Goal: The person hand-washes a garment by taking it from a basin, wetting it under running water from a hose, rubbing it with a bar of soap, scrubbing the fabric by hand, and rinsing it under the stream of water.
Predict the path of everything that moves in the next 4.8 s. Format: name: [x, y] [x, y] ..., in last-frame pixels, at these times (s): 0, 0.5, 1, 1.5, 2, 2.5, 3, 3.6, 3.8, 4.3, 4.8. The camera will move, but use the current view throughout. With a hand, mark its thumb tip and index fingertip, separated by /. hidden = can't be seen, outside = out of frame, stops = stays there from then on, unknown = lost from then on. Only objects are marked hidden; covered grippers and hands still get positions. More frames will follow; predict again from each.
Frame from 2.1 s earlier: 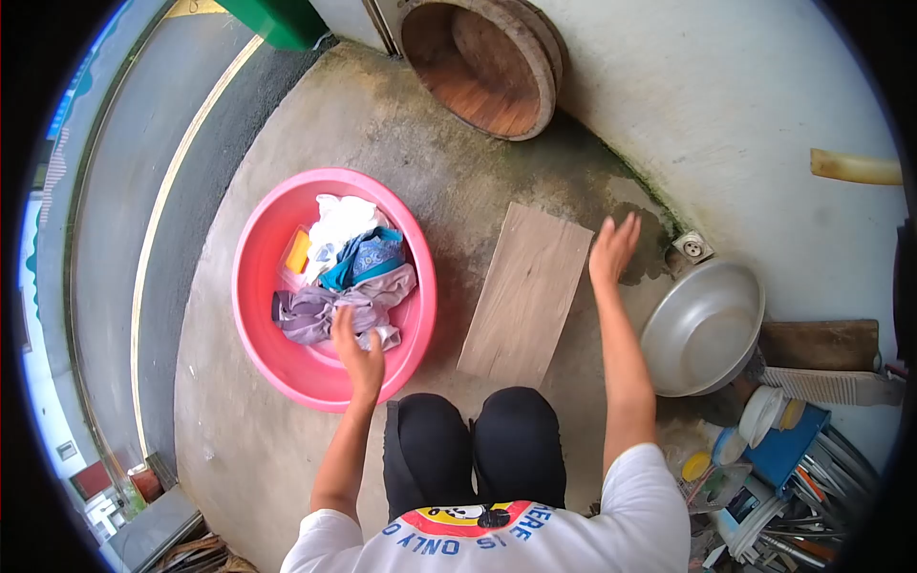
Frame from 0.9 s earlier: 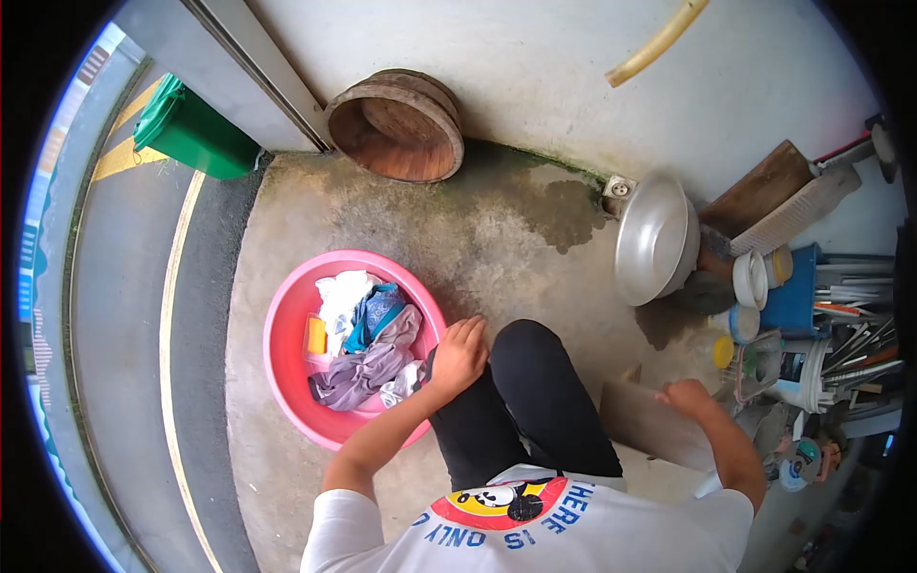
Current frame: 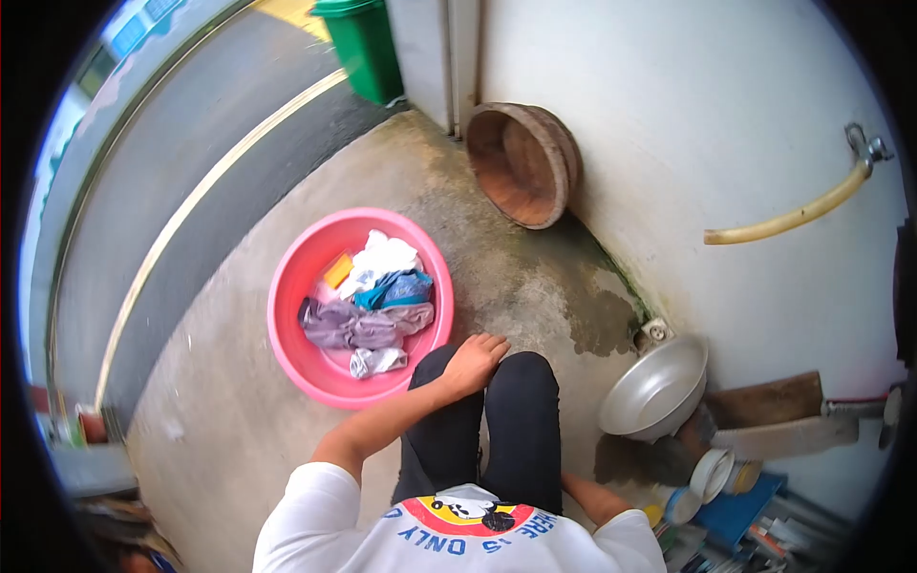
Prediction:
pink plastic basin: [361, 308] [361, 308] [361, 308] [355, 300] [379, 309] [433, 338] [430, 334] [430, 337] [437, 331] [414, 316] [408, 307]
teal blue garment: [396, 291] [396, 291] [396, 291] [396, 291] [396, 291] [396, 291] [465, 317] [458, 332] stops
left hand: [498, 364]/[507, 344] [388, 392]/[386, 377] [420, 356]/[419, 324] [425, 341]/[421, 311] [375, 404]/[375, 381] [376, 392]/[378, 371] [401, 428]/[405, 409] [375, 399]/[343, 400] [398, 406]/[389, 414] [359, 377]/[355, 376] [330, 343]/[326, 342]
right hand: [532, 461]/[530, 461] [574, 368]/[562, 385] [486, 345]/[489, 327] [423, 319]/[429, 321] [472, 320]/[470, 320] [539, 346]/[557, 341] [485, 331]/[488, 289] [528, 323]/[550, 316] [517, 345]/[539, 354] [485, 362]/[496, 354] [483, 378]/[476, 376]

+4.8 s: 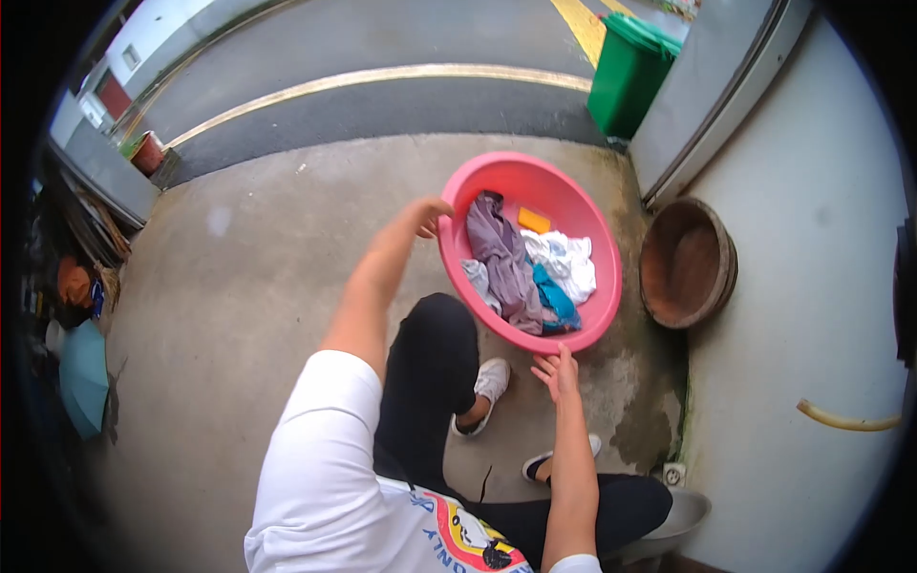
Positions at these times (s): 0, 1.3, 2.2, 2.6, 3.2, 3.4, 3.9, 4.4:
pink plastic basin: [529, 252] [503, 270] stops
dusty pink garment: [567, 312] [567, 312] [567, 312] [567, 312] [567, 312] [567, 312] [519, 308] [528, 282]
left hand: [452, 217]/[444, 218] [426, 275]/[413, 267] unknown
right hand: [560, 344]/[548, 344] [649, 369]/[657, 353] unknown

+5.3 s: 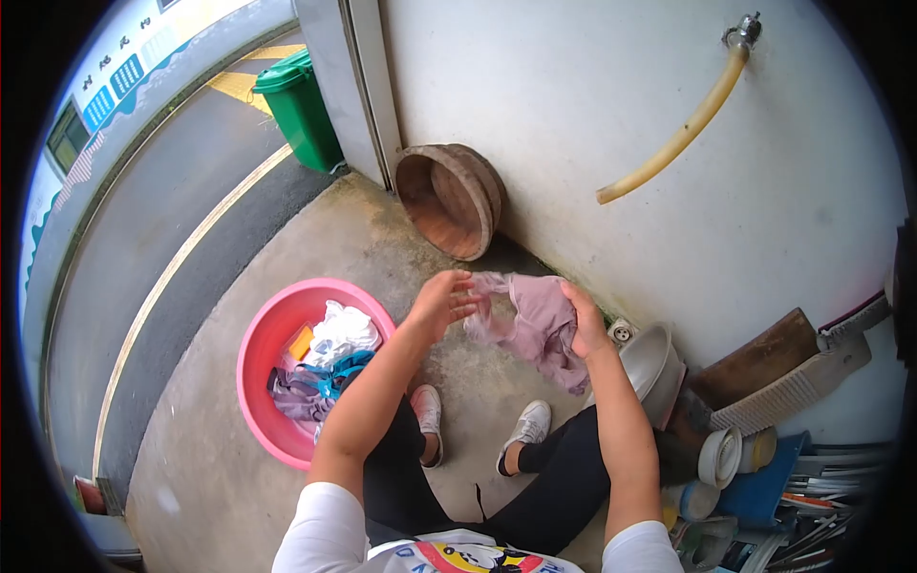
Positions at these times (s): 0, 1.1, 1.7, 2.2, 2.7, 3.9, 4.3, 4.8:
dusty pink garment: [533, 322] [486, 326] [473, 323] [501, 322] [495, 321] hidden [492, 383] [500, 403]
clear tray with yellow soap bar: [301, 342] [301, 342] [301, 342] [301, 342] [294, 341] [679, 432] [656, 472] [564, 329]
left hand: [464, 274]/[470, 278] [484, 281]/[499, 280] [352, 333]/[357, 320] [284, 366]/[282, 367] [283, 365]/[281, 365] [666, 412]/[662, 414] [650, 438]/[645, 435] [525, 327]/[521, 337]
right hand: [562, 288]/[550, 289] [536, 288]/[506, 297] [517, 288]/[511, 281] [526, 295]/[525, 291] [523, 312]/[519, 306] [442, 357]/[446, 338] [460, 401]/[453, 379] [453, 395]/[443, 379]

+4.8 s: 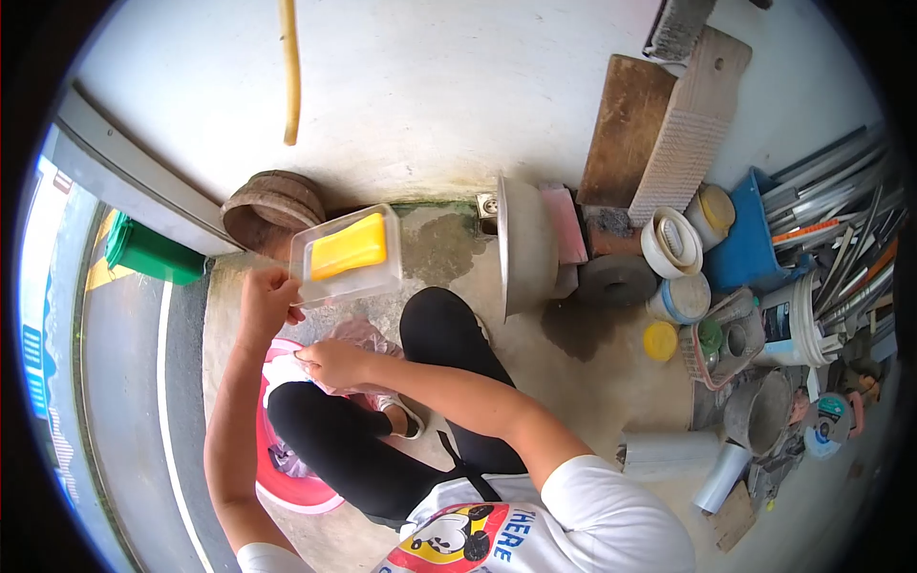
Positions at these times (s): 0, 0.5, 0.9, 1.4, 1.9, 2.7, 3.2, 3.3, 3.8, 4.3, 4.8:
dusty pink garment: [358, 348] [321, 373] [316, 366] [316, 349] [292, 349] [247, 362] [240, 361] [241, 356] [239, 359] [269, 361] [283, 353]
clear tray with yellow soap bar: [348, 254] [310, 287] [303, 271] [306, 264] [267, 271] [210, 312] [219, 314] [221, 314] [218, 308] [226, 299] [242, 285]
silver metal basin: [524, 246] [524, 246] [524, 246] [524, 246] [515, 239] [289, 266] [264, 239] [262, 238] [273, 235] [404, 283] [557, 345]
brown wooden tub: [272, 212] [272, 212] [272, 212] [272, 212] [272, 212] [272, 212] [272, 212] [273, 206] [280, 202] [399, 245] [547, 303]
left hand: [296, 281]/[301, 291] [284, 324]/[290, 330] [284, 315]/[289, 320] [288, 307]/[294, 311] [257, 311]/[263, 316] [213, 351]/[218, 357] [214, 355]/[219, 356] [215, 354]/[220, 356] [212, 348]/[217, 353] [217, 339]/[225, 346] [232, 321]/[241, 332]
right hand: [309, 369]/[301, 362] [300, 342]/[287, 339] [295, 346]/[284, 345] [295, 322]/[286, 324] [480, 214]/[489, 181] [258, 237]/[237, 234] [235, 215]/[226, 212] [234, 208]/[225, 205] [265, 204]/[257, 196] [371, 239]/[360, 229] [569, 309]/[560, 295]

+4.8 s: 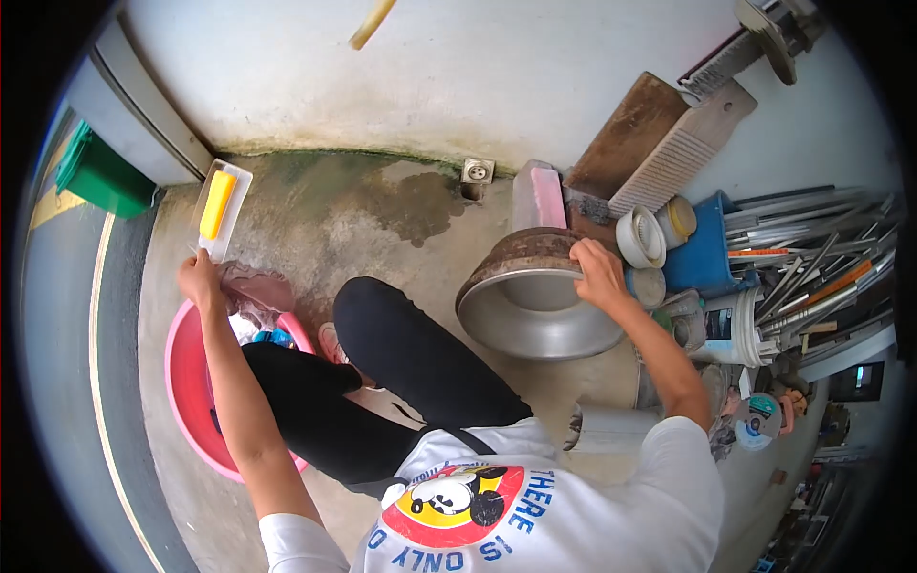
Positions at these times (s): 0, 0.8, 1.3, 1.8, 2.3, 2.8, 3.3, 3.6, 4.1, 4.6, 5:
dusty pink garment: [256, 292] [262, 301] [280, 291] [301, 279] [339, 244] [337, 231] [339, 234] [342, 233] [329, 235] [335, 177] [316, 159]
clear tray with yellow soap bar: [219, 206] [240, 206] [268, 195] [313, 190] [386, 176] [554, 189] [558, 206] stops
silver metal basin: [542, 309] [560, 305] stops
brown wooden tub: [536, 269] [553, 268] [549, 271] [556, 266] stops
left hand: [202, 248]/[209, 263] [215, 245]/[216, 257] [235, 237]/[235, 244] [270, 217]/[267, 224] [331, 183]/[326, 190] [312, 186]/[314, 195] [306, 193]/[309, 197] [322, 222]/[313, 219] [316, 178]/[316, 187] [309, 137]/[323, 138] [302, 129]/[323, 125]
right hand: [580, 272]/[578, 257] [614, 278]/[618, 261] [596, 286]/[596, 242] outside [428, 165]/[420, 163] [578, 188]/[572, 185] [585, 212]/[584, 204] [562, 109]/[564, 98] unknown

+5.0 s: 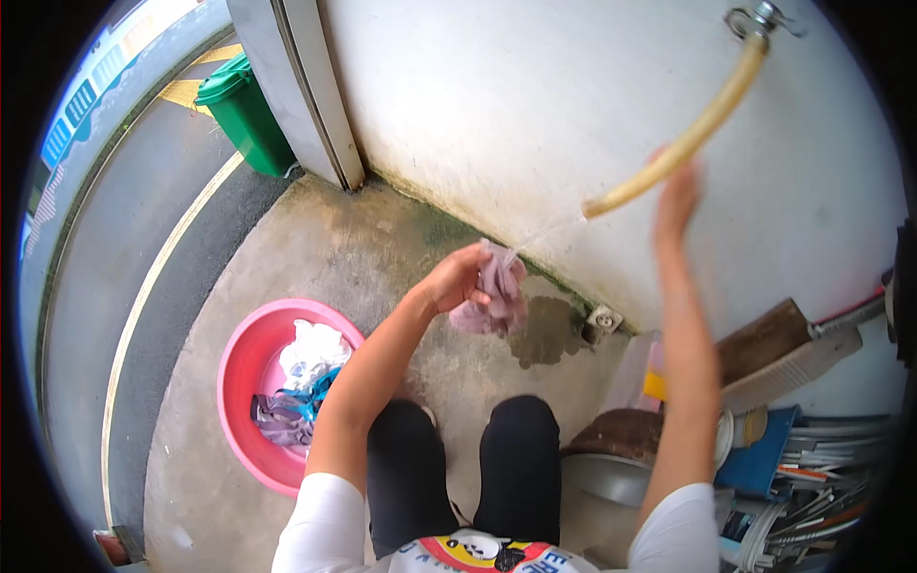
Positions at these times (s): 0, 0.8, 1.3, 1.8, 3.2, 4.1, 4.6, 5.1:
dusty pink garment: [493, 292] [466, 314] [471, 330] [472, 345] [488, 314] [498, 326] [495, 312] [486, 318]
left hand: [491, 254]/[511, 258] [439, 299]/[451, 302] [457, 301]/[467, 302] [469, 310]/[477, 315] [480, 298]/[488, 307] [494, 299]/[502, 311] [466, 294]/[478, 306] [485, 310]/[496, 318]
right hand: [677, 159]/[668, 145] [478, 282]/[475, 283] [452, 294]/[464, 305] [464, 298]/[467, 310] [486, 295]/[491, 306] [508, 296]/[505, 313] [504, 300]/[505, 298] [475, 310]/[478, 315]

